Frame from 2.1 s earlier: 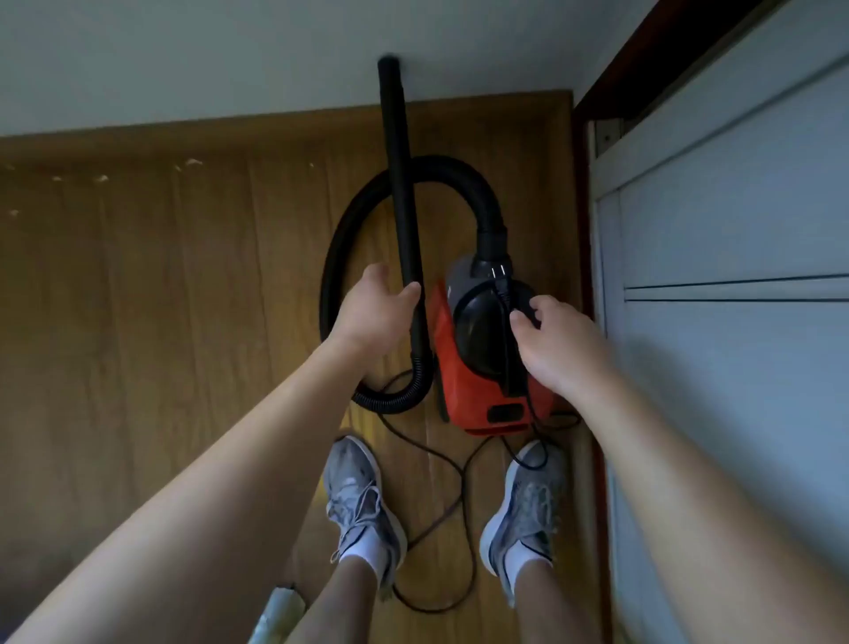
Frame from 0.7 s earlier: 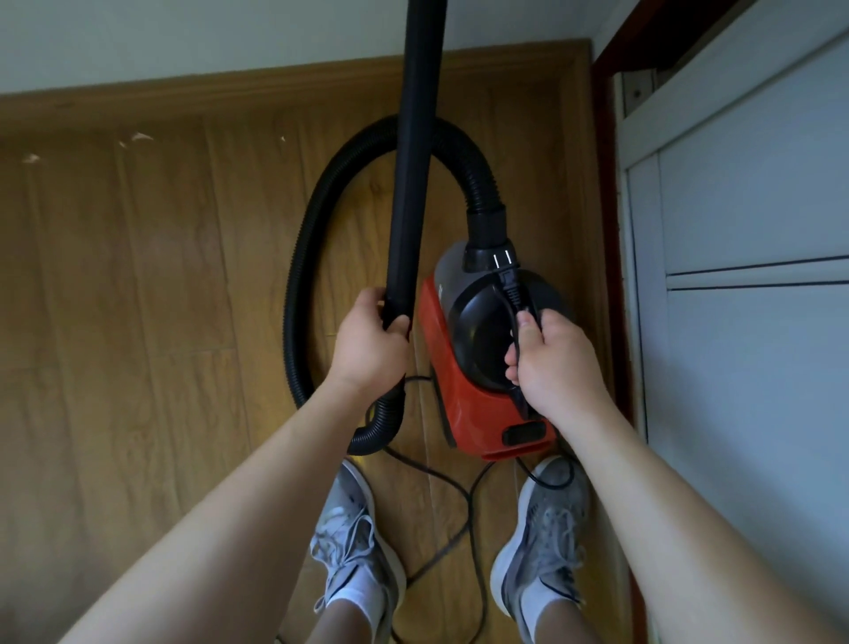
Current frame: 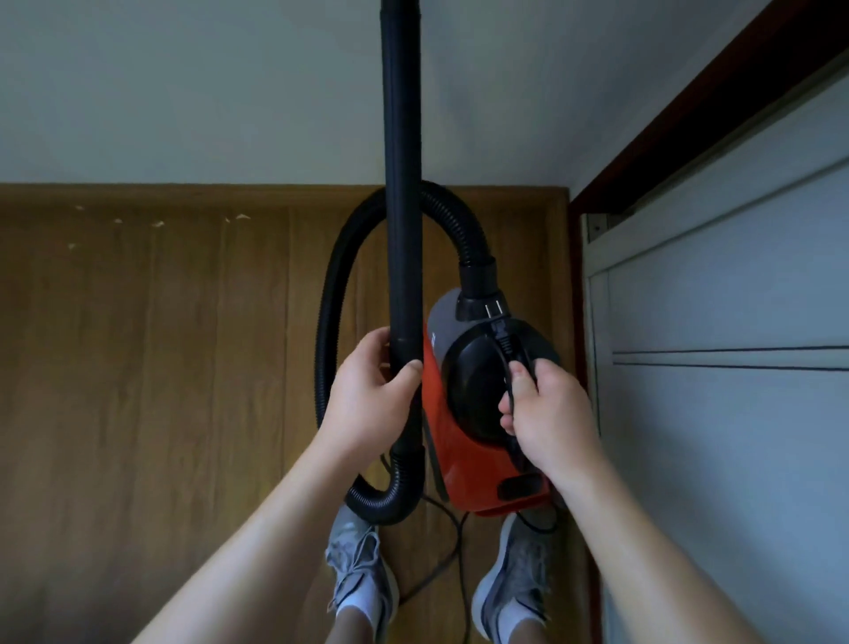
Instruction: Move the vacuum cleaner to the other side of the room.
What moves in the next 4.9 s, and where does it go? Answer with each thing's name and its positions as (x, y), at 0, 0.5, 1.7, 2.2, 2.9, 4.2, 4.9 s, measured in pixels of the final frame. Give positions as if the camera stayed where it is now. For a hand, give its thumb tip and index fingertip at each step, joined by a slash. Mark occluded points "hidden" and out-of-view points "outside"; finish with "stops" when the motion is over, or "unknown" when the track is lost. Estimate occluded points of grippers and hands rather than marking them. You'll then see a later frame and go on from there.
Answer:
red and black vacuum cleaner: (483, 405) (508, 444) hidden hidden hidden hidden hidden
black vacuum wand with hose: (405, 252) (254, 34) hidden hidden hidden hidden hidden
black power plug with cord: (500, 328) (539, 264) hidden hidden hidden hidden hidden
left hand: (415, 355)/(406, 324) (330, 288)/(316, 225) unknown
right hand: (516, 359)/(504, 384) (571, 321)/(555, 381) unknown

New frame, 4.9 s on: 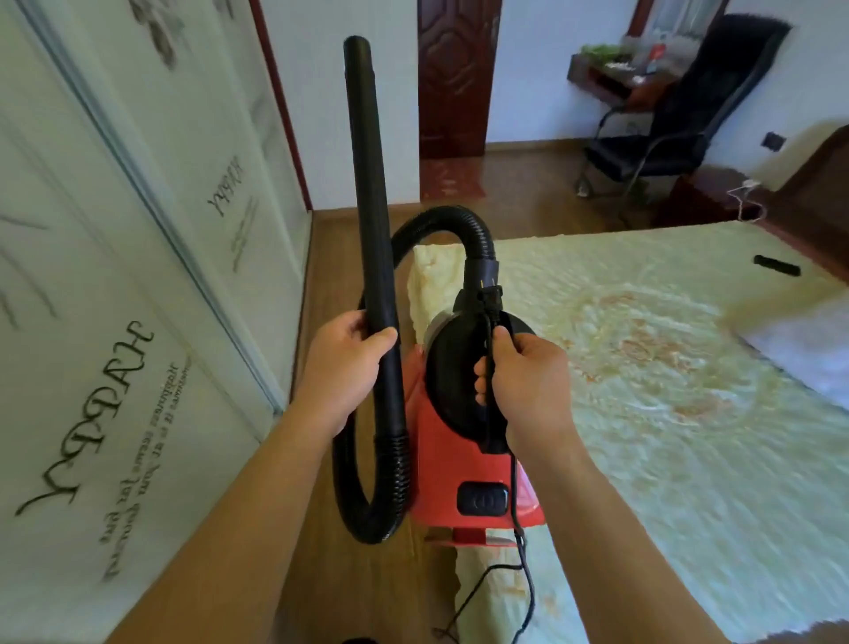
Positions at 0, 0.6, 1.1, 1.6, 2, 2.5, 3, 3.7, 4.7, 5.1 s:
red and black vacuum cleaner: (467, 425) (344, 310) (337, 236) (361, 169) (344, 150) (330, 121) (343, 97) (366, 82) (455, 67) (489, 66)
black vacuum wand with hose: (377, 255) (258, 201) (272, 144) (304, 95) (294, 88) (294, 64) (311, 47) (351, 40) (457, 28) (496, 29)
black power plug with cord: (492, 297) (352, 220) (344, 166) (361, 115) (344, 104) (334, 80) (346, 64) (376, 55) (472, 44) (508, 45)
left hand: (393, 329)/(397, 324) (280, 252)/(282, 244) (287, 187)/(288, 181) (318, 136)/(320, 129) (307, 116)/(307, 116) (302, 89)/(302, 88) (318, 69)/(318, 65) (352, 57)/(353, 58) (451, 47)/(453, 45) (489, 45)/(491, 44)
right hand: (502, 329)/(484, 356) (366, 242)/(351, 262) (354, 183)/(344, 200) (370, 129)/(363, 141) (352, 116)/(346, 125) (339, 90)/(335, 101) (350, 73)/(345, 80) (378, 63)/(372, 68) (471, 50)/(466, 55) (506, 50)/(501, 55)

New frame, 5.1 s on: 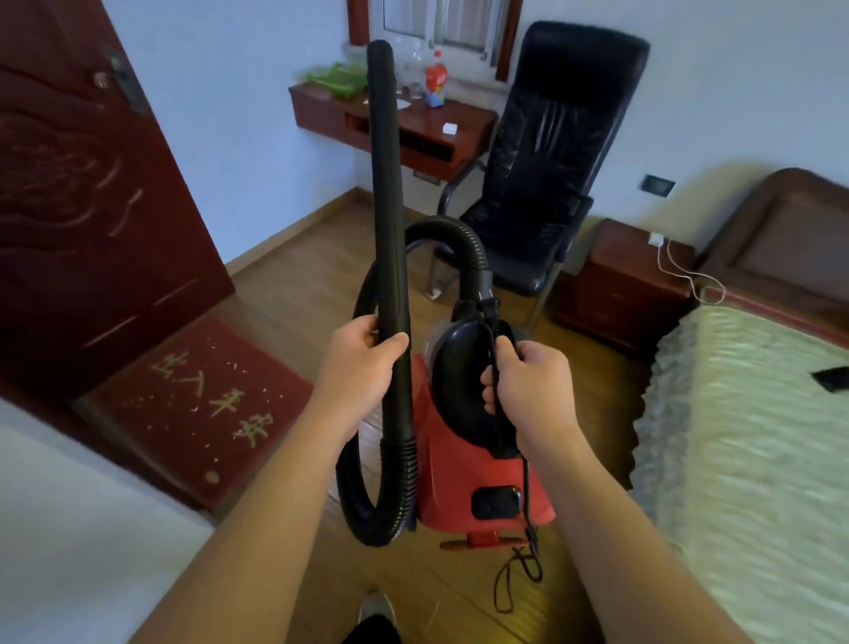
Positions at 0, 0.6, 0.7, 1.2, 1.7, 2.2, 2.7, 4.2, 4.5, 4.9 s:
red and black vacuum cleaner: (475, 428) (502, 289) (506, 273) (480, 222) (436, 196) (423, 190) (408, 202) (365, 305) (367, 315) (367, 320)
black vacuum wand with hose: (391, 255) (456, 156) (459, 150) (412, 128) (366, 119) (355, 124) (341, 149) (324, 286) (327, 301) (330, 309)
black power plug with cord: (488, 309) (515, 204) (515, 193) (469, 156) (421, 143) (398, 150) (378, 168) (344, 284) (348, 293) (349, 299)
left hand: (405, 331)/(411, 326) (462, 208)/(467, 201) (466, 199)/(471, 192) (432, 167)/(434, 156) (389, 153)/(387, 147) (379, 153)/(379, 147) (368, 177)/(365, 174) (340, 305)/(338, 302) (342, 317)/(339, 318) (344, 325)/(341, 328)
right hand: (503, 336)/(484, 356) (525, 221)/(511, 233) (525, 209)/(513, 221) (480, 167)/(475, 179) (431, 151)/(428, 161) (410, 154)/(410, 162) (390, 170)/(391, 179) (349, 285)/(354, 294) (355, 295)/(356, 301) (356, 303)/(357, 307)

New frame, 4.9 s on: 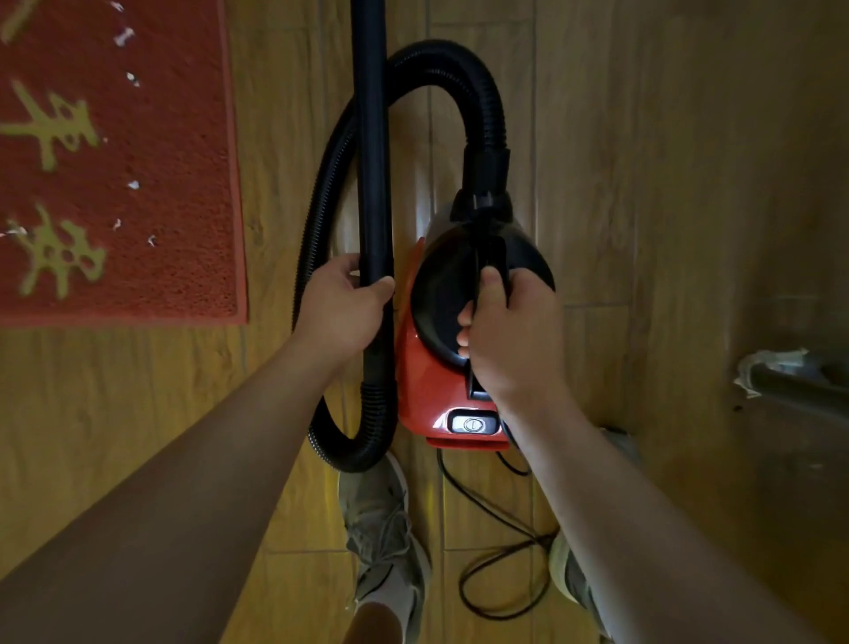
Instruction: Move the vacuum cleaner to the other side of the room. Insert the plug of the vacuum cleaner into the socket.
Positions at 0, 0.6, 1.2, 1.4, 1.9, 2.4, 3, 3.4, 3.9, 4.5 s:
black vacuum wand with hose: (374, 186) (386, 198) (391, 186) (393, 176) (402, 142) stops
black power plug with cord: (486, 219) (488, 232) (489, 238) (489, 238) (490, 239) (517, 231) (674, 241) outside hidden hidden
left hand: (388, 274)/(381, 258) (397, 282)/(373, 258) (402, 300)/(366, 264) (405, 299)/(364, 263) (415, 346)/(374, 307) (477, 397)/(440, 338) (628, 428)/(636, 436) (736, 517)/(811, 569) unknown
right hand: (489, 264)/(468, 293) (500, 284)/(478, 306) (496, 281)/(483, 293) (502, 278)/(498, 292) (475, 238)/(488, 251) (489, 239)/(508, 253) (650, 252)/(666, 292) outside unknown

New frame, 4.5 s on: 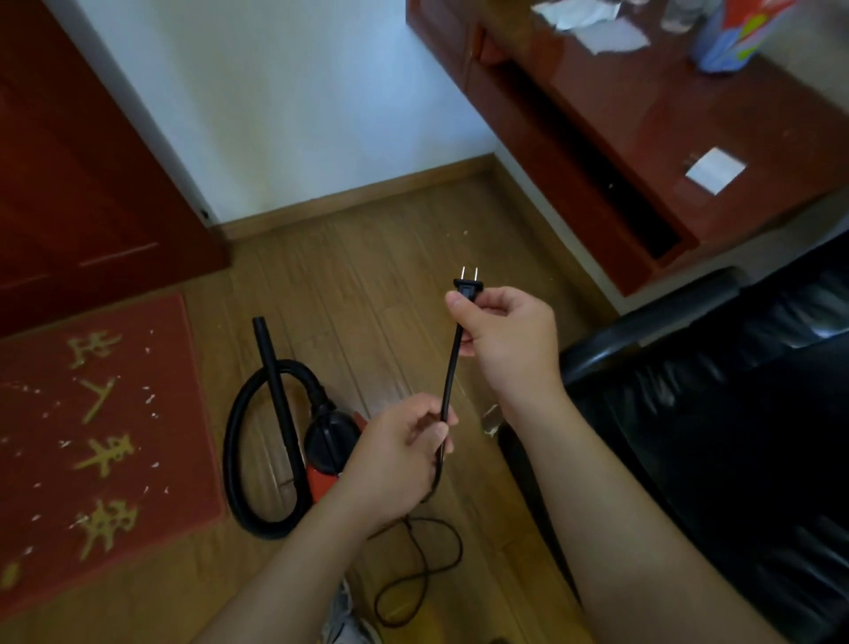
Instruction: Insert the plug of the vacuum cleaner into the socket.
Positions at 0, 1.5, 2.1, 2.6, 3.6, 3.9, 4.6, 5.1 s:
black power plug with cord: (467, 288) hidden hidden hidden hidden hidden hidden outside

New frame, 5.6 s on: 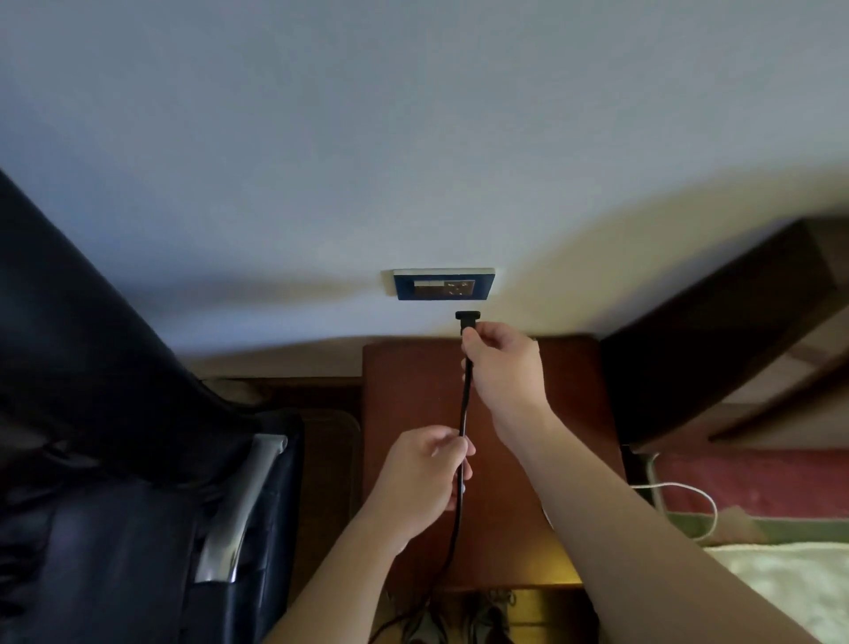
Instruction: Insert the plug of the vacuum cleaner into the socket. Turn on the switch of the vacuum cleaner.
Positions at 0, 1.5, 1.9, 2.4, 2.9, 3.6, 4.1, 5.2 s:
black power plug with cord: (467, 319) (455, 285) (455, 289) (457, 293) (457, 293) (457, 293) (457, 293) hidden
left hand: (459, 434)/(478, 449) (450, 393)/(465, 408) (452, 395)/(467, 409) (451, 401)/(437, 372) (413, 360)/(387, 314) (170, 232)/(194, 110) unknown
right hand: (472, 326)/(463, 327) (462, 301)/(456, 301) (463, 300)/(457, 298) (465, 303)/(481, 291) (470, 285)/(489, 262) (615, 192)/(612, 184) unknown

